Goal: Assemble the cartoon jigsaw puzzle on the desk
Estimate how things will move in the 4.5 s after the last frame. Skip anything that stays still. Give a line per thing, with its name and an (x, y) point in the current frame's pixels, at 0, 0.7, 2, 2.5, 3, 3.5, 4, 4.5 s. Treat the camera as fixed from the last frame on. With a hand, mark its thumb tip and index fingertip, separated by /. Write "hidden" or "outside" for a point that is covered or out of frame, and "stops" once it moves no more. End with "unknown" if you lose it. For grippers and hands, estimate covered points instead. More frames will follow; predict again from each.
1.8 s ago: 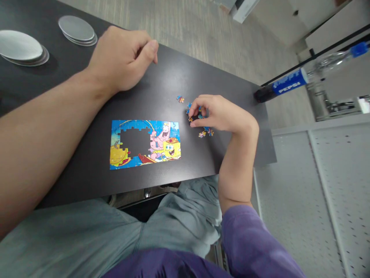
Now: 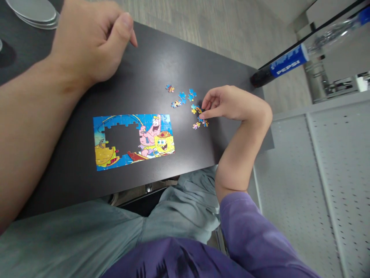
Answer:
multicolored orange, pink and blue puzzle piece: (205, 123) (207, 125) (126, 138) (131, 140) (130, 138) (210, 92) hidden hidden
white, blue and yellow puzzle piece: (176, 103) (176, 103) (176, 103) (176, 103) (176, 103) (176, 103) (175, 104) (184, 112)
left hand: (129, 16)/(138, 48) (129, 15)/(139, 48) (135, 26)/(148, 46) (137, 42)/(137, 72) unknown
right hand: (195, 120)/(204, 112) (203, 128)/(208, 128) (123, 152)/(124, 137) (131, 148)/(128, 141) (130, 145)/(133, 136) (206, 89)/(208, 89) (178, 108)/(176, 100) (182, 115)/(187, 113)

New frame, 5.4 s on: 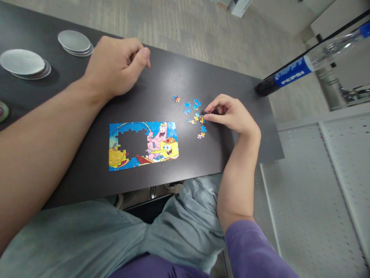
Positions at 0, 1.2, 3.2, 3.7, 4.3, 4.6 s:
pink and yellow puzzle piece: (201, 135) (199, 137) (141, 152) (143, 149) stops
right hand: (200, 118)/(205, 113) (196, 140)/(201, 139) (137, 157)/(143, 154) (139, 158)/(139, 148) (202, 108)/(212, 105) (210, 115)/(212, 111)

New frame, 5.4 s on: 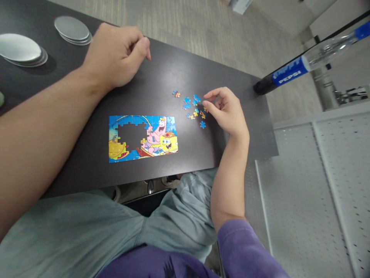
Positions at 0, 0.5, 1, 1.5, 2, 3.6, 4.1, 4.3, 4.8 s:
blue puzzle piece with orange stripes: (176, 93) (174, 95) (171, 105) (172, 112) (171, 110) (136, 145) stops
left hand: (149, 43)/(149, 61) (149, 44)/(152, 62) (149, 38)/(150, 61) (149, 36)/(149, 62) (149, 37)/(151, 61) (143, 44)/(155, 55) unknown
right hand: (199, 104)/(204, 99) (170, 96)/(175, 95) (169, 108)/(175, 106) (168, 110)/(175, 105) (170, 116)/(176, 111) (138, 145)/(144, 141) (137, 144)/(141, 140) (137, 137)/(143, 136) (199, 98)/(204, 96)

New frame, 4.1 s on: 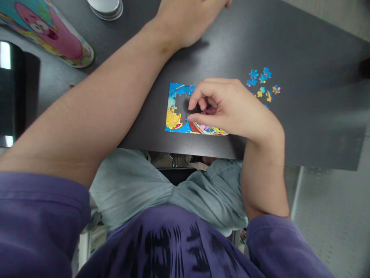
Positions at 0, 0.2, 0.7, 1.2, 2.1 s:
multicolored orange, pink and blue puzzle piece: (276, 90) (276, 90) (276, 90) (287, 86) (284, 91)
right hand: (189, 118)/(195, 114) (194, 110)/(201, 110) (271, 72)/(280, 70) (266, 90)/(273, 91) (267, 98)/(273, 94)

